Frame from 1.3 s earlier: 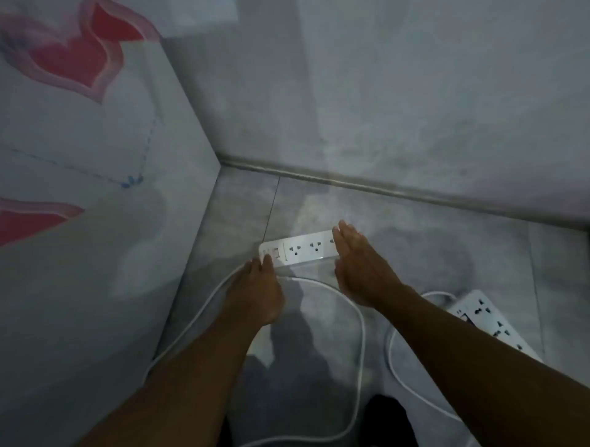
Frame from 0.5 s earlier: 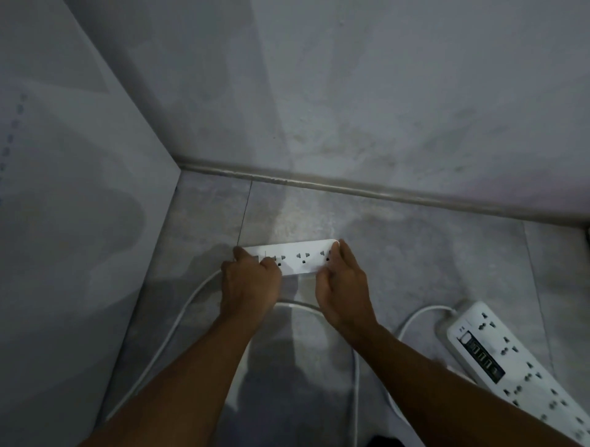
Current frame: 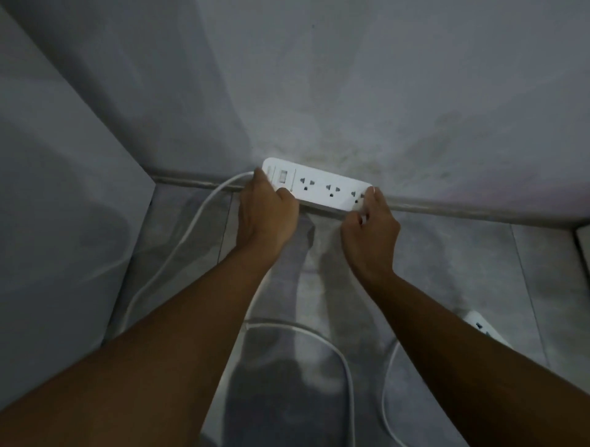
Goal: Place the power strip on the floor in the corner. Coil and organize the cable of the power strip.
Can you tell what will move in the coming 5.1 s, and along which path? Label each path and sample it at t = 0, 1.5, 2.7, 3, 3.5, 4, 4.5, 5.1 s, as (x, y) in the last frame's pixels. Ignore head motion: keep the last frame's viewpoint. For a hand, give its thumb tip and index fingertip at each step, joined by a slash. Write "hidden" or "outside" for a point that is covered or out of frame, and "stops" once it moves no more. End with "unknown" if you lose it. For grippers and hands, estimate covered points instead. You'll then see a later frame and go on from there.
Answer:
small white power strip: (319, 188) (312, 215) stops
white cable of the small power strip: (300, 329) (291, 329) (298, 209) (292, 236) (305, 235) (291, 180) (277, 179) (311, 193)
left hand: (275, 188)/(263, 169) (272, 307)/(262, 283) (266, 176)/(283, 200) (296, 198)/(300, 223) (305, 198)/(297, 223) (258, 138)/(250, 161) (250, 136)/(253, 164) (304, 158)/(311, 198)
right hand: (357, 212)/(367, 192) (294, 330)/(294, 315) (355, 236)/(341, 232) (318, 260)/(295, 253) (326, 190)/(342, 198) (311, 264)/(306, 273) (325, 229)/(326, 229) (304, 176)/(319, 162)

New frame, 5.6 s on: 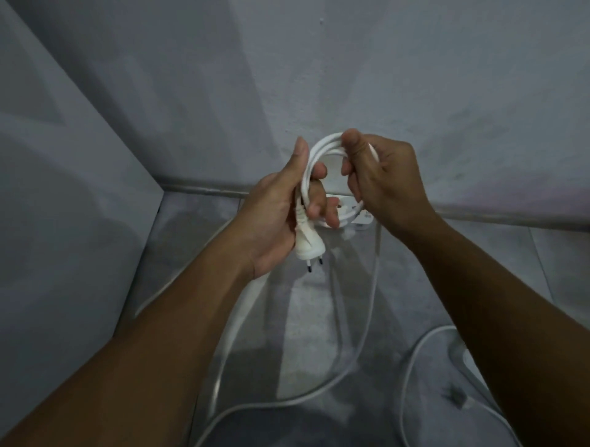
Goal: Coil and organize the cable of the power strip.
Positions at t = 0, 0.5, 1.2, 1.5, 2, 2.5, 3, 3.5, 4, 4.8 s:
white cable of the small power strip: (332, 182) (285, 152) (264, 148) (285, 179) (318, 179) (293, 146) (281, 167) (309, 193) (282, 150) (295, 159)
left hand: (303, 144)/(327, 180) (248, 113)/(253, 142) (232, 103)/(254, 135) (269, 136)/(286, 168) (308, 143)/(312, 188) (257, 101)/(276, 139) (273, 144)/(288, 173) (288, 150)/(309, 192) (236, 105)/(262, 137) (303, 145)/(301, 175)
right hand: (348, 127)/(347, 170) (326, 222)/(317, 238) (332, 239)/(308, 225) (340, 185)/(313, 186) (349, 141)/(353, 159) (293, 259)/(291, 272) (304, 206)/(299, 224) (318, 137)/(331, 140) (331, 227)/(322, 243) (309, 193)/(304, 204)

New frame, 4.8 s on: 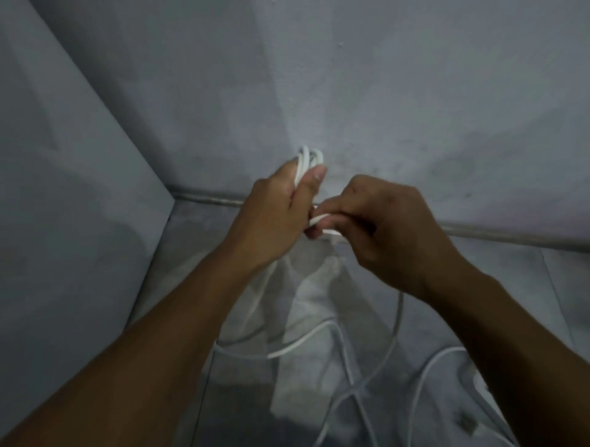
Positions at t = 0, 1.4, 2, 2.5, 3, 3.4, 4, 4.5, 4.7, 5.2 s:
white cable of the small power strip: (309, 175) (306, 183) (327, 199) (284, 144) (273, 143) (287, 176) (328, 192) (320, 164) (308, 163) (287, 174)
left hand: (317, 162)/(313, 191) (312, 170)/(312, 197) (306, 151)/(321, 198) (232, 109)/(269, 136) (249, 105)/(283, 140) (288, 160)/(301, 185) (295, 130)/(314, 199) (260, 106)/(306, 167) (262, 106)/(299, 165) (293, 149)/(299, 185)
right hand: (322, 210)/(316, 220) (316, 220)/(319, 229) (377, 169)/(361, 174) (384, 225)/(374, 228) (330, 254)/(311, 255) (357, 198)/(339, 197) (354, 190)/(342, 197) (317, 228)/(300, 228) (292, 241)/(287, 251) (300, 237)/(302, 235)

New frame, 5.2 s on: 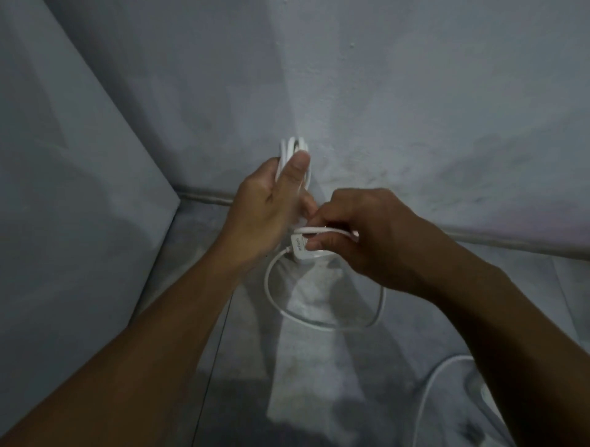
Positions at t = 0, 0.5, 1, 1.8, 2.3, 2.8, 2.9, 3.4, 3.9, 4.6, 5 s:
white cable of the small power strip: (295, 175) (306, 235) (296, 233) (292, 257) (290, 254) (287, 245) (287, 244) (286, 245) (284, 238) (289, 234) (281, 230)
left hand: (301, 151)/(306, 187) (293, 158)/(290, 239) (288, 229)/(267, 249) (279, 263)/(283, 271) (288, 266)/(254, 253) (262, 251)/(261, 239) (260, 253)/(257, 241) (250, 257)/(252, 240) (267, 259)/(253, 231) (283, 259)/(277, 225) (278, 254)/(269, 221)
right hand: (306, 240)/(309, 237) (302, 220)/(312, 184) (334, 206)/(322, 207) (312, 217)/(306, 219) (320, 242)/(320, 214) (306, 238)/(309, 205) (303, 235)/(308, 204) (295, 247)/(310, 210) (276, 266)/(309, 217) (311, 260)/(309, 221) (289, 257)/(302, 212)

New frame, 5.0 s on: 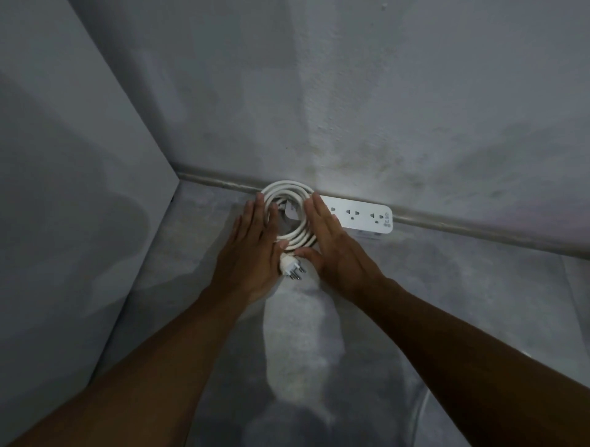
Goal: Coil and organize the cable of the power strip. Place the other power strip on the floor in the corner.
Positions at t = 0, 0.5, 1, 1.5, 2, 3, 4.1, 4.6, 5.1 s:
large white power strip with USB ports: (532, 365) (532, 365) (532, 365) (532, 365) (532, 365) (532, 365) outside (558, 269) (546, 265)
left hand: (282, 242)/(273, 207) (273, 241)/(273, 210) (281, 248)/(264, 196) (293, 243)/(276, 204) (283, 233)/(275, 199) (501, 355)/(491, 308) (546, 307)/(533, 273) (493, 277)/(480, 250) (485, 284)/(471, 253)
right hand: (294, 246)/(309, 199) (308, 220)/(313, 209) (309, 220)/(318, 197) (301, 244)/(316, 187) (298, 245)/(321, 195) (543, 404)/(583, 372) outside outside (589, 290)/(586, 291)

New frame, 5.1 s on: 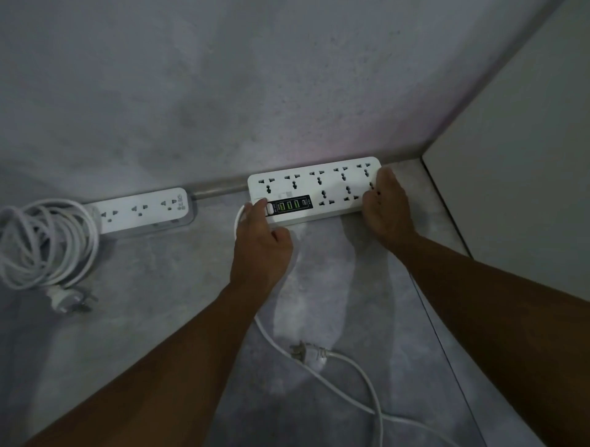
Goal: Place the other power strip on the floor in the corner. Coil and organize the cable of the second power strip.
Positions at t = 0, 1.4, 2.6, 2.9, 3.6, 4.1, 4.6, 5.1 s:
white cable of the large power strip: (352, 398) (335, 236) (270, 186) (296, 175) (255, 133) (264, 177) (294, 171) (248, 142)
left hand: (278, 228)/(266, 203) (291, 241)/(292, 231) (250, 155)/(265, 171) (263, 167)/(274, 200) (170, 67)/(191, 109) (235, 135)/(250, 157) (244, 129)/(252, 171) (173, 74)/(203, 115)
right hand: (372, 194)/(375, 195) (342, 241)/(324, 261) (273, 219)/(278, 231) (285, 140)/(292, 150) (296, 225)/(291, 218) (258, 214)/(267, 217) (312, 121)/(304, 128) (265, 240)/(256, 220)

